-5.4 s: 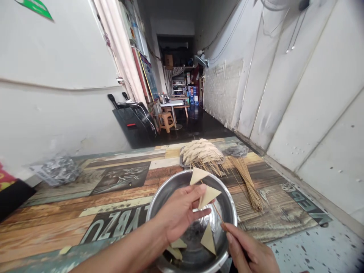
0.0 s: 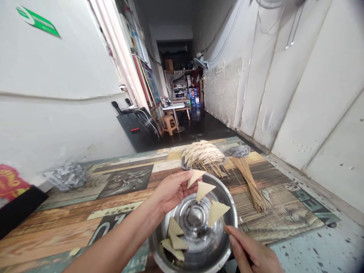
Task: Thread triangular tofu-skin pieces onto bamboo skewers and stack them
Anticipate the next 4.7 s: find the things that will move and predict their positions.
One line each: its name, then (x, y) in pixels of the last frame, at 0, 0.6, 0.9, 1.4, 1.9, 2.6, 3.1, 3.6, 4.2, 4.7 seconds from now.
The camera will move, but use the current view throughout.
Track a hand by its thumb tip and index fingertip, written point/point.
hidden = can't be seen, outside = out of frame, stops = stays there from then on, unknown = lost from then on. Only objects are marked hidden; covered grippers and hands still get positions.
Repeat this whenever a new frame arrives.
bamboo skewer: hidden (213, 196) (215, 197) (220, 197) (221, 198) (223, 200) (222, 151) (206, 152) hidden hidden
triangular tofu-skin piece: hidden (217, 206) (219, 206) (224, 206) (225, 206) (226, 209) (224, 155) hidden hidden hidden
triangular tofu-skin piece: hidden (208, 184) (211, 188) (215, 187) (215, 189) (217, 191) (217, 146) hidden hidden hidden
triangular tofu-skin piece: (196, 177) (198, 173) (201, 172) (205, 172) (205, 173) (207, 177) (210, 138) hidden hidden hidden
triangular tofu-skin piece: (175, 227) (175, 227) (179, 223) (185, 219) (189, 215) (192, 206) (182, 209) (179, 197) (188, 190) (204, 173)
left hand: (193, 173)/(198, 174) (205, 179)/(207, 180) (210, 183)/(215, 186) (180, 231)/(176, 223) (189, 220)/(188, 218) (196, 203)/(196, 200) (185, 211)/(188, 212) (182, 196)/(181, 196) (186, 190)/(183, 190) (199, 172)/(197, 170)

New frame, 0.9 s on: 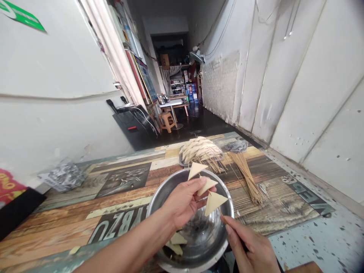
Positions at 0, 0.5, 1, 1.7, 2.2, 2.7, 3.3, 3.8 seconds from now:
bamboo skewer: (210, 193) (216, 192) (217, 193) (219, 196) (218, 147) (203, 149) hidden hidden
triangular tofu-skin piece: (214, 202) (220, 202) (221, 202) (223, 204) (220, 151) hidden hidden hidden
triangular tofu-skin piece: (207, 184) (211, 184) (211, 185) (213, 187) (213, 142) hidden hidden hidden
triangular tofu-skin piece: (196, 169) (200, 169) (200, 170) (203, 173) (206, 134) hidden hidden hidden
triangular tofu-skin piece: (175, 221) (181, 216) (185, 212) (187, 203) (178, 206) (174, 195) (183, 187) (197, 170)
left hand: (205, 180)/(210, 183) (177, 228)/(173, 219) (186, 217)/(185, 214) (192, 200)/(193, 197) (181, 208)/(185, 209) (178, 193)/(178, 193) (182, 187)/(179, 187) (194, 169)/(192, 167)
right hand: (230, 232)/(221, 220) (236, 228)/(229, 218) (238, 231)/(231, 220) (239, 229)/(231, 221) (230, 161)/(226, 163) (207, 149)/(210, 151) (244, 172)/(247, 174) (245, 167)/(244, 171)

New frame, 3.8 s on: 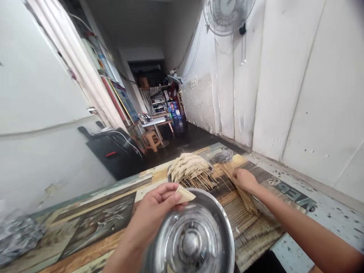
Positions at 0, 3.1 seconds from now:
triangular tofu-skin piece: (185, 195) (179, 186)
left hand: (183, 192)/(181, 189) (175, 185)/(180, 184)

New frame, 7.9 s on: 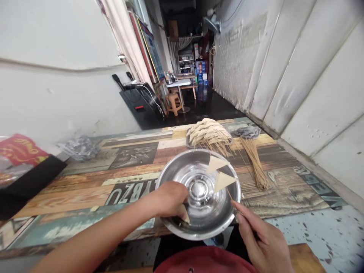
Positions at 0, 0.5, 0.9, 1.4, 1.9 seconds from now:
bamboo skewer: (229, 193) (220, 195) (223, 195) (219, 199) (232, 193)
triangular tofu-skin piece: (224, 180) (216, 180) (219, 183) (213, 187) (226, 181)
triangular tofu-skin piece: (216, 164) (206, 162) (206, 158) (201, 165) (218, 164)
left hand: (185, 219)/(184, 213) (215, 171)/(217, 173) (214, 170)/(218, 173) (199, 159)/(203, 159) (192, 215)/(188, 203)
right hand: (241, 219)/(233, 203) (232, 219)/(223, 204) (232, 216)/(225, 204) (228, 217)/(221, 208) (241, 209)/(234, 203)

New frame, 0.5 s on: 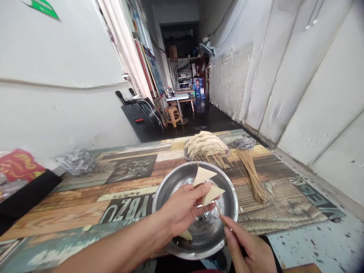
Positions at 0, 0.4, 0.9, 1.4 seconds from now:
bamboo skewer: (218, 209) (220, 208) (216, 213) (229, 206)
triangular tofu-skin piece: (213, 193) (216, 196) (210, 201) (223, 193)
triangular tofu-skin piece: (203, 175) (203, 171) (198, 178) (215, 177)
left hand: (211, 184)/(214, 186) (211, 183)/(214, 185) (196, 173)/(200, 172) (190, 232)/(186, 219)
right hand: (229, 234)/(220, 218) (230, 231)/(222, 218) (226, 232)/(219, 223) (238, 223)/(231, 217)

